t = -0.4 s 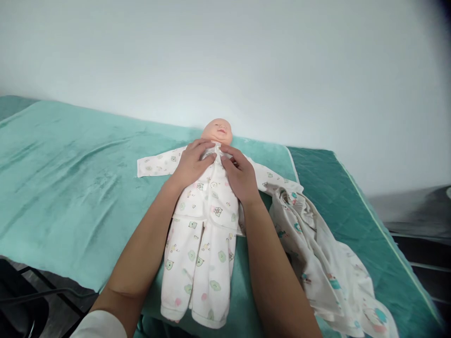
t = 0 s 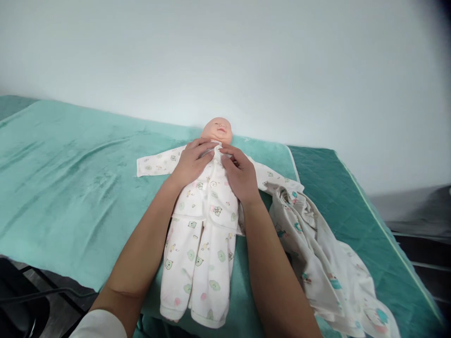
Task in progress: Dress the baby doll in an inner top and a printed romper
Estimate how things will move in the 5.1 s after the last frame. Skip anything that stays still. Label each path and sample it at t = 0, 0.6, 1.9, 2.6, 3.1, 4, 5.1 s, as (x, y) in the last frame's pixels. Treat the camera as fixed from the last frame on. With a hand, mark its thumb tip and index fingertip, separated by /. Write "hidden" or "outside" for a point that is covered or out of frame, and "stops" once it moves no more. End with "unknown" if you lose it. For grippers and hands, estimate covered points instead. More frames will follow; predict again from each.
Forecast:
left hand: (211, 152)/(221, 146) (211, 152)/(223, 148) (212, 161)/(217, 159) (214, 166)/(218, 160) (213, 167)/(219, 160) (212, 164)/(217, 161) (212, 170)/(217, 168)
right hand: (223, 157)/(220, 152) (222, 159)/(219, 144) (229, 168)/(219, 167) (223, 168)/(214, 165) (219, 165)/(216, 166) (219, 164)/(217, 164) (230, 166)/(228, 163)

